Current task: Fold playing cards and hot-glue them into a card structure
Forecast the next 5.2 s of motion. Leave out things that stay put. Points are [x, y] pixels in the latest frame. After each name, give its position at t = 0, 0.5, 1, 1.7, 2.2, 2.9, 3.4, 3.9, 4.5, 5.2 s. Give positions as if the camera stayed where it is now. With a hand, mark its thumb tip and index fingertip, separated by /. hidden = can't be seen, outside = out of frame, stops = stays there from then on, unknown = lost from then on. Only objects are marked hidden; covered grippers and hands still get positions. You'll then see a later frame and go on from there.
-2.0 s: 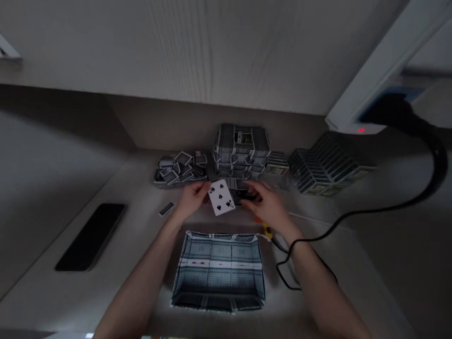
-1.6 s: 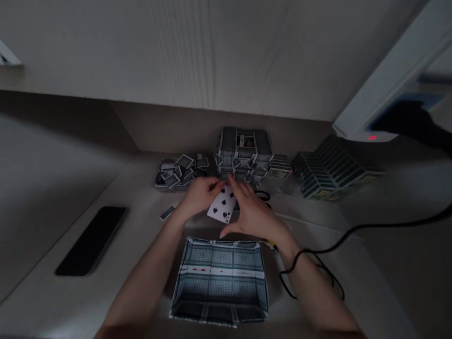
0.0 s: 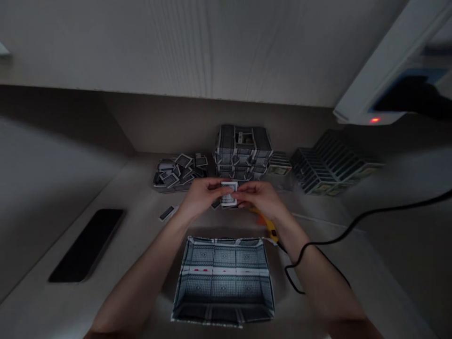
five of spades playing card: [229, 194] [230, 194] [229, 194] [230, 193] [230, 195] [231, 196] [231, 196] [233, 193] [238, 190] [240, 197]
left hand: [233, 190]/[233, 181] [233, 192]/[227, 198] [232, 193]/[228, 199] [231, 191]/[229, 191] [232, 193]/[225, 192] [234, 191]/[225, 193] [229, 183]/[223, 194] [232, 186]/[221, 200] [236, 190]/[230, 208] [239, 199]/[226, 214]
right hand: [232, 195]/[235, 194] [233, 193]/[236, 191] [234, 195]/[237, 192] [232, 191]/[235, 192] [231, 192]/[236, 194] [235, 192]/[238, 197] [234, 193]/[239, 197] [236, 190]/[243, 194] [240, 186]/[247, 191] [240, 189]/[242, 195]

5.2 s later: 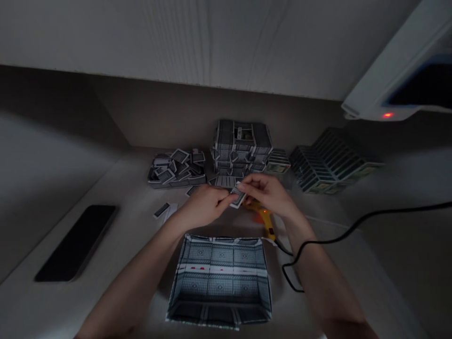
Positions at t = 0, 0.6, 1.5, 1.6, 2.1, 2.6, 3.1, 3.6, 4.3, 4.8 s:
five of spades playing card: [238, 195] [243, 189] [239, 187] [236, 186] [203, 172] [202, 177] [211, 185] [225, 195] [233, 202] [235, 201]
yellow hot glue gun: [264, 216] [264, 216] [264, 216] [264, 216] [264, 216] [266, 212] [263, 206] [266, 209] stops
long translucent glue stick: [325, 220] [325, 220] [325, 220] [325, 220] [325, 220] [319, 219] [320, 216] [321, 219] [326, 224] [332, 226]
left hand: [236, 197]/[223, 212] [238, 195]/[235, 189] [229, 181]/[233, 184] [226, 178]/[229, 188] [199, 167]/[197, 166] [197, 170]/[196, 173] [206, 184]/[203, 187] [218, 193]/[215, 196] [228, 199]/[225, 202] [229, 198]/[227, 201]
right hand: [238, 187]/[240, 193] [243, 181]/[240, 182] [239, 194]/[235, 179] [237, 197]/[234, 180] [268, 210]/[272, 219] [270, 221]/[269, 219] [259, 213]/[256, 207] [265, 211]/[257, 215] [265, 211]/[260, 223] [266, 210]/[263, 225]

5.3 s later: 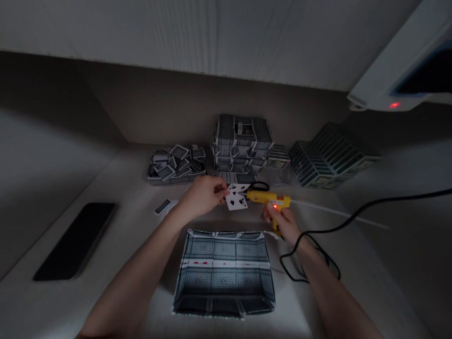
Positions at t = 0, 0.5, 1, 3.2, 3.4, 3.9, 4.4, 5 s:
five of spades playing card: [237, 196] [219, 203] [216, 204] [216, 204] [216, 204] [216, 183] [220, 179] [219, 178]
yellow hot glue gun: [273, 202] [271, 202] [243, 186] [268, 181] [259, 176] [266, 175] [262, 177] [261, 177]
long translucent glue stick: [339, 213] [349, 222] [377, 230] [360, 221] [359, 192] [361, 182] [355, 178] [353, 180]
left hand: [230, 192]/[228, 196] [212, 198]/[211, 202] [286, 206]/[295, 201] [250, 187]/[261, 173] [211, 186]/[218, 182] [209, 177]/[212, 176] [209, 176]/[214, 169] [207, 173]/[211, 171]
right hand: [268, 205]/[269, 221] [266, 205]/[260, 216] [249, 193]/[250, 201] [248, 185]/[249, 186] [248, 183]/[248, 189] [256, 182]/[253, 192] [252, 186]/[253, 196] [254, 185]/[259, 198]

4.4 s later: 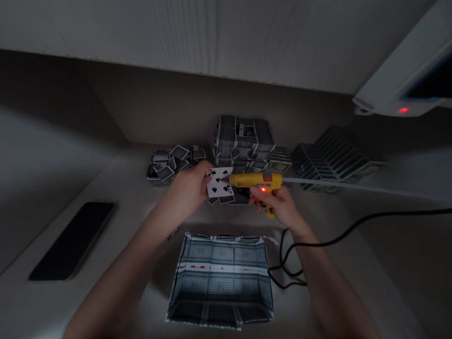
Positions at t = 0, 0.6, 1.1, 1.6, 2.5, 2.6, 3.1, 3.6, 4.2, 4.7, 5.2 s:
five of spades playing card: [220, 182] [218, 181] [216, 179] [207, 175] [218, 187] [220, 188] [226, 190] [230, 189] [228, 195] [219, 209] [223, 203]
yellow hot glue gun: [261, 184] [261, 184] [264, 183] [269, 186] [268, 213] stops
long translucent glue stick: [360, 187] [358, 189] [362, 191] [357, 202] [335, 205] [333, 205] [319, 207] stops
white card strip with red ace: [169, 213] [169, 213] [169, 213] [169, 213] [169, 213] [169, 213] [169, 213] [169, 213] [184, 205] [207, 192] [224, 183]
left hand: [209, 178]/[214, 172] [206, 176]/[211, 173] [204, 175]/[208, 171] [197, 170]/[200, 164] [210, 181]/[211, 178] [212, 181]/[212, 180] [201, 192]/[204, 187] [171, 212]/[173, 205] [185, 201]/[186, 204] [212, 193]/[214, 198] [218, 182]/[219, 187]
right hand: [252, 190]/[253, 200] [254, 189]/[259, 203] [254, 189]/[263, 202] [260, 198]/[258, 193] [260, 192]/[258, 195] [255, 187]/[252, 189] [237, 182]/[233, 182] [241, 181]/[239, 182] [236, 186]/[234, 187] [226, 196]/[221, 196] [231, 192]/[226, 193]

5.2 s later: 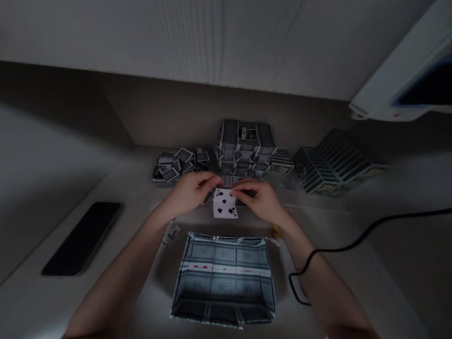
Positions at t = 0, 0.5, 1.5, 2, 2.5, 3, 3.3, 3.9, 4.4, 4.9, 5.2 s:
five of spades playing card: [225, 203] [222, 185] [221, 185] [222, 187] [224, 191] [225, 192] [228, 196] [226, 202] [230, 206] [233, 203] [230, 204]
white card strip with red ace: [226, 183] [242, 174] [235, 189] [238, 186] [238, 186] [239, 185] [240, 186] [239, 189] [240, 190] [243, 186] [241, 186]
left hand: [221, 183]/[222, 188] [216, 175]/[212, 177] [218, 176]/[210, 174] [221, 178]/[213, 176] [223, 180]/[216, 179] [216, 169]/[218, 180] [230, 186]/[230, 182] [232, 191]/[232, 190] [238, 194]/[231, 200] [239, 190]/[233, 199] [235, 189]/[225, 199]
right hand: [234, 193]/[229, 193] [251, 176]/[250, 174] [242, 185]/[247, 186] [245, 183]/[250, 182] [243, 185]/[252, 184] [245, 181]/[252, 182] [245, 186]/[248, 187] [246, 189]/[247, 191] [250, 188]/[250, 192] [250, 182]/[252, 185] [244, 185]/[243, 181]

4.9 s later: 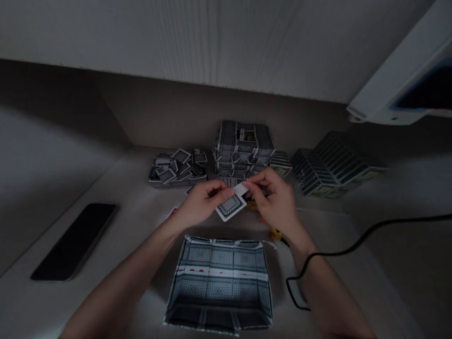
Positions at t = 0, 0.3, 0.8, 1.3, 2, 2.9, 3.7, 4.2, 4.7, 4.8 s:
five of spades playing card: [230, 205] [227, 207] [228, 209] [163, 165] hidden hidden hidden hidden hidden hidden
red-suit playing card: hidden hidden hidden [197, 194] [203, 196] [219, 199] [224, 191] [226, 192] stops
left hand: [236, 192]/[231, 201] [233, 191]/[222, 202] [234, 194]/[223, 205] [164, 162]/[161, 158] [205, 204]/[203, 199] [215, 186]/[218, 175] [226, 188]/[224, 174] [225, 185]/[226, 184] [226, 189]/[227, 190] [226, 189]/[226, 192]
right hand: [247, 185]/[249, 187] [241, 188]/[241, 183] [242, 188]/[240, 187] [255, 180]/[254, 183] [261, 185]/[262, 194] [226, 213]/[215, 173] [229, 191]/[231, 188] [228, 189]/[229, 189] [233, 190]/[234, 191] [232, 190]/[233, 192]

